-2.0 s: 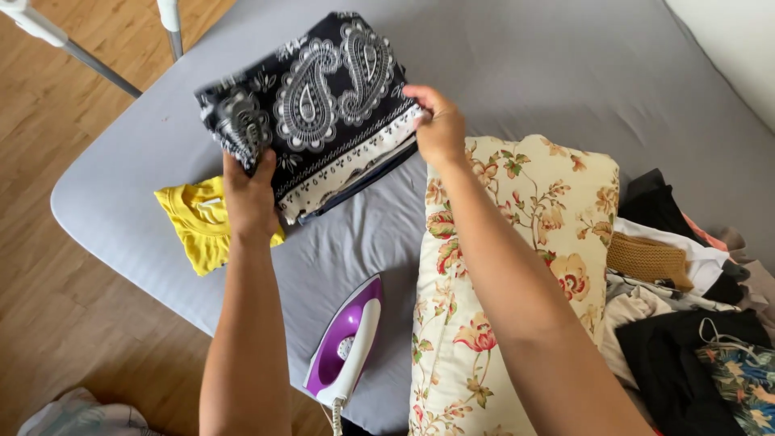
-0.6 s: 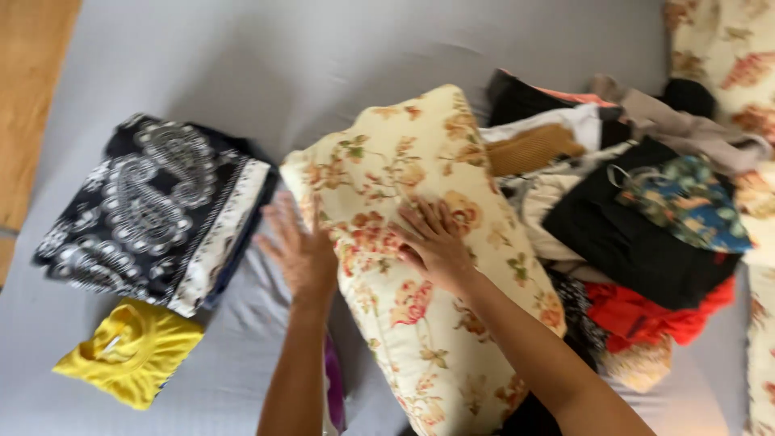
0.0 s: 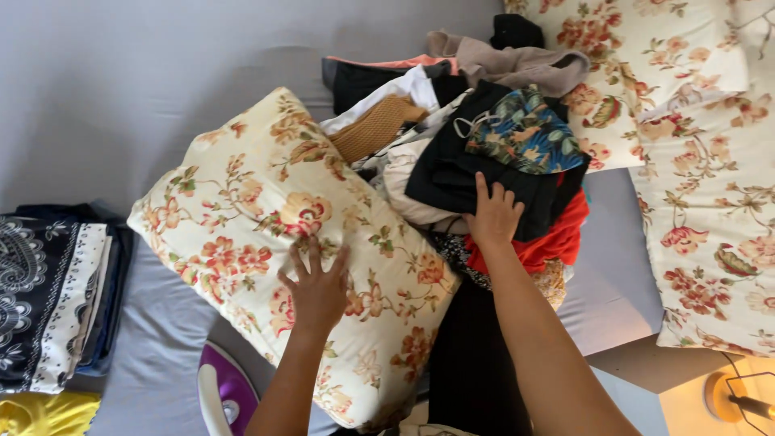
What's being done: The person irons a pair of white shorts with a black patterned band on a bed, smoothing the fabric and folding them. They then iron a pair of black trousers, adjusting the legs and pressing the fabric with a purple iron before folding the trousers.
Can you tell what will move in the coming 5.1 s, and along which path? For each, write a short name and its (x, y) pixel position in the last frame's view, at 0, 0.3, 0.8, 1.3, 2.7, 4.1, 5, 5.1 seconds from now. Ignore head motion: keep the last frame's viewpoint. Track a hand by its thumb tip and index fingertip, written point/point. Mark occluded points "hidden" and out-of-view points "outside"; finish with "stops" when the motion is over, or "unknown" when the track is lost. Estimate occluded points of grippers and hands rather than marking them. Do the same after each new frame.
black trousers: (478, 182) (478, 177) (413, 229) (359, 267) (373, 273) (320, 303) (406, 413) (404, 394)
blue tropical print garment: (527, 133) (527, 133) (490, 188) hidden (499, 148) stops
left hand: (345, 278)/(345, 250) (352, 279)/(353, 253) (381, 240)/(373, 223) (317, 271)/(329, 257) (331, 307)/(299, 279) (182, 369)/(179, 348) outside/(366, 367) (351, 416)/(358, 382)
right hand: (466, 218)/(478, 178) (472, 200)/(487, 180) (442, 264)/(444, 250) (454, 244)/(455, 237) (427, 265)/(428, 260) (380, 360)/(361, 351) (417, 389)/(406, 380) (436, 390)/(417, 363)

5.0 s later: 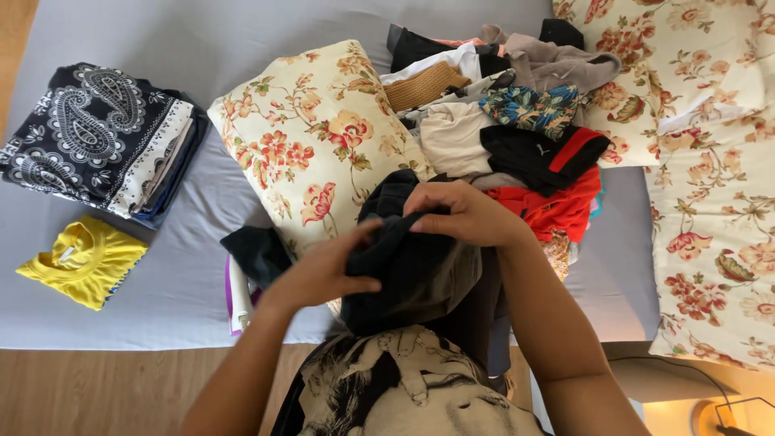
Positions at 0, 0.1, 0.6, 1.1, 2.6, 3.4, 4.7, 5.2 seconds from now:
black trousers: (400, 260) (400, 260) (341, 227) (215, 36) (375, 171) stops
purple and white iron: (240, 300) (240, 300) (240, 300) (240, 300) (239, 341) (351, 219) (342, 191) (325, 214)
left hand: (372, 289)/(373, 229) (351, 272)/(363, 252) (217, 197)/(222, 194) (38, 101)/(10, 73) (254, 318)/(218, 302) (361, 228)/(358, 206) (366, 191)/(358, 171) (331, 215)/(313, 204)
right hand: (414, 231)/(407, 222) (428, 251)/(418, 229) (444, 171)/(448, 173) outside (384, 248)/(378, 219) (434, 256)/(442, 231) (436, 264)/(447, 229) (411, 251)/(417, 218)

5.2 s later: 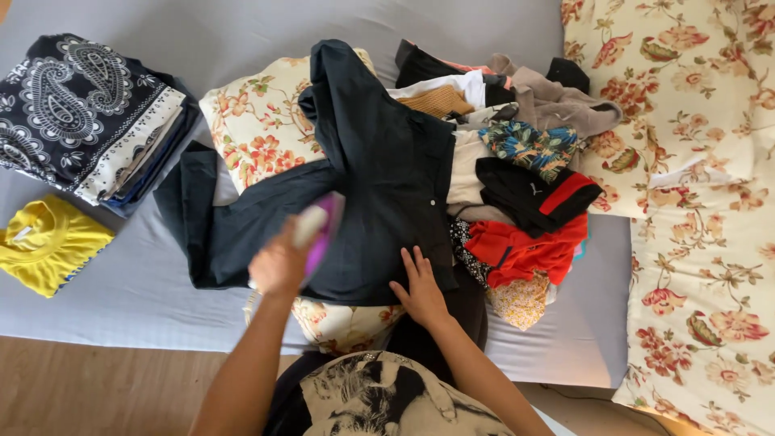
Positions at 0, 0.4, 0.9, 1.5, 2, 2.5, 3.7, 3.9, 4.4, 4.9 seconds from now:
black trousers: (363, 200) (363, 200) (363, 200) (330, 219) (381, 205) (347, 215) (331, 215) (338, 223) (355, 214) (355, 214)
purple and white iron: (309, 240) (326, 275) (249, 257) (249, 306) (314, 270) (217, 283) (31, 326) (53, 304) (324, 263) (325, 270)
left hand: (315, 236)/(297, 222) (339, 284)/(336, 255) (256, 246)/(230, 239) (295, 304)/(291, 278) (364, 285)/(365, 281) (263, 273)/(262, 262) (128, 319)/(123, 305) (154, 290)/(96, 264) (355, 257)/(363, 231) (344, 266)/(356, 241)
right hand: (393, 283)/(404, 249) (393, 282)/(403, 248) (379, 242)/(383, 233) (309, 178)/(318, 169) (417, 155)/(427, 146) (339, 213)/(338, 201) (163, 241)/(155, 222) (222, 277)/(206, 242) (383, 284)/(403, 245) (380, 273)/(397, 233)

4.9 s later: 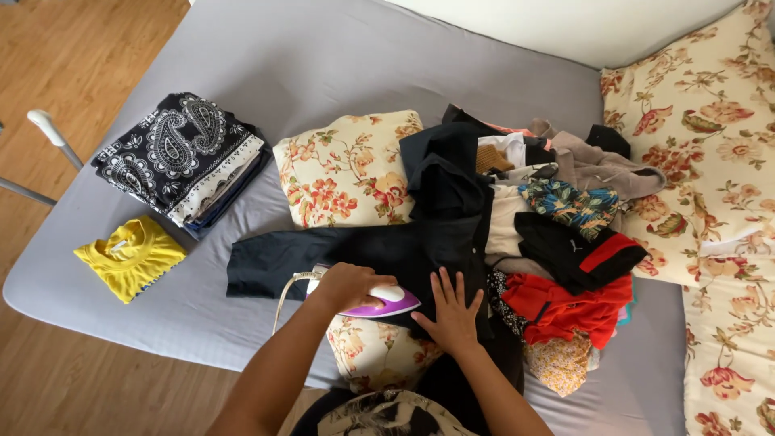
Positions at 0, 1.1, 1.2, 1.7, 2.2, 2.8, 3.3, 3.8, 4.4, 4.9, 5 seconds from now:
black trousers: (400, 254) (407, 255) (407, 256) (391, 255) (391, 255) (375, 265) (375, 262) (410, 251) (397, 257) (389, 257) (393, 264)
purple and white iron: (366, 297) (358, 275) (349, 265) (352, 260) (292, 293) (237, 317) (232, 314) (232, 314) (232, 314) (232, 290) (257, 274)
left hand: (381, 299)/(395, 277) (367, 281)/(371, 253) (358, 269)/(355, 241) (366, 265)/(359, 239) (304, 284)/(287, 271) (245, 305)/(218, 293) (325, 291)/(296, 288) (377, 284)/(370, 274) (235, 313)/(204, 301) (242, 290)/(213, 273) (267, 268)/(248, 250)
right hand: (414, 312)/(434, 275) (438, 220)/(438, 214) (441, 218)/(445, 214) (418, 277)/(416, 252) (401, 293)/(410, 262) (411, 237)/(413, 217) (419, 228)/(430, 225) (493, 218)/(499, 212) (414, 306)/(388, 285) (428, 286)/(392, 276) (442, 296)/(408, 280)

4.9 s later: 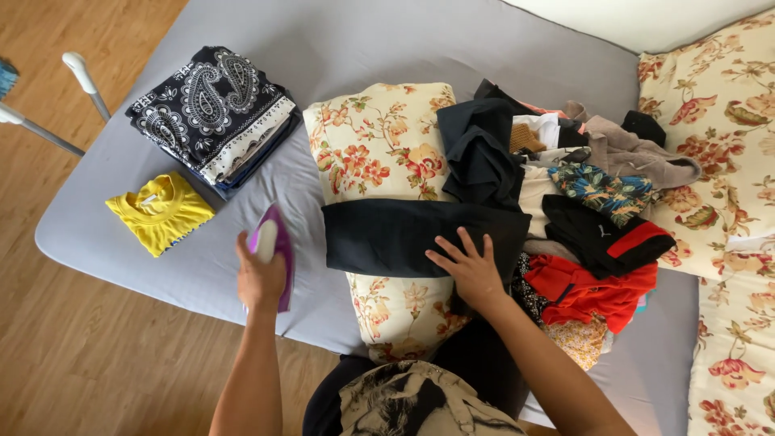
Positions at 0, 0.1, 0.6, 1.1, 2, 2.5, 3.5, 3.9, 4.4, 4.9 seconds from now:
black trousers: (436, 233) (437, 240) (448, 245) stops
purple and white iron: (269, 254) (298, 240) (396, 251) (397, 244) (337, 275) (407, 253) (351, 250) (364, 234) (339, 259) (275, 265)
left hand: (279, 255)/(251, 235) (307, 235)/(288, 215) (406, 256)/(408, 233) (406, 253)/(410, 229) (342, 263)/(323, 252) (414, 264)/(419, 241) (352, 242)/(334, 231) (369, 236)/(348, 216) (348, 251)/(332, 236) (326, 249)/(323, 228)
right hand: (462, 266)/(428, 253) (474, 277)/(441, 259) (463, 278)/(472, 241) (458, 282)/(480, 242) (456, 286)/(462, 249) (456, 282)/(471, 235) (454, 284)/(452, 246) (454, 284)/(451, 247) (452, 286)/(449, 250) (452, 293)/(442, 262)

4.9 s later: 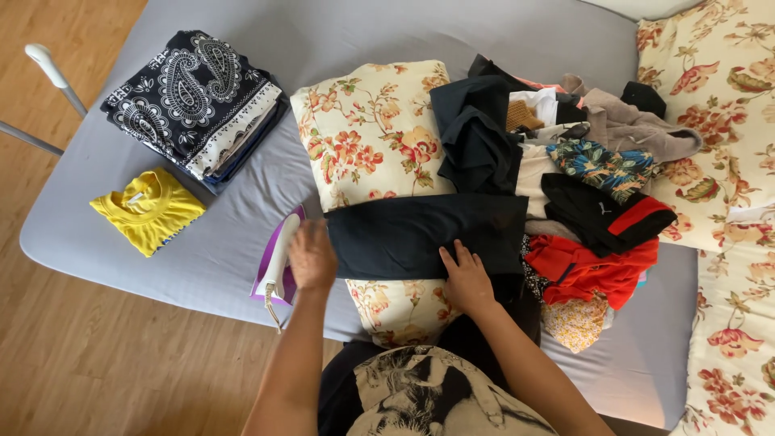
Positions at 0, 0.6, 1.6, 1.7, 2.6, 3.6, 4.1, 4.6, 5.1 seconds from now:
black trousers: (434, 230) (425, 221) (412, 221) stops
purple and white iron: (280, 257) (280, 257) (278, 273) (277, 271) (380, 246) (389, 246) (395, 250) (378, 233) (388, 247)
left hand: (324, 241)/(319, 220) (311, 212)/(307, 210) (290, 271)/(265, 238) (288, 271)/(263, 234) (381, 244)/(376, 219) (389, 250)/(394, 228) (393, 253)/(397, 230) (382, 232)/(366, 214) (387, 253)/(381, 234)
right hand: (454, 277)/(442, 247) (436, 274)/(434, 238) (407, 288)/(399, 256) (406, 287)/(397, 256) (418, 289)/(427, 253) (426, 293)/(434, 264) stops

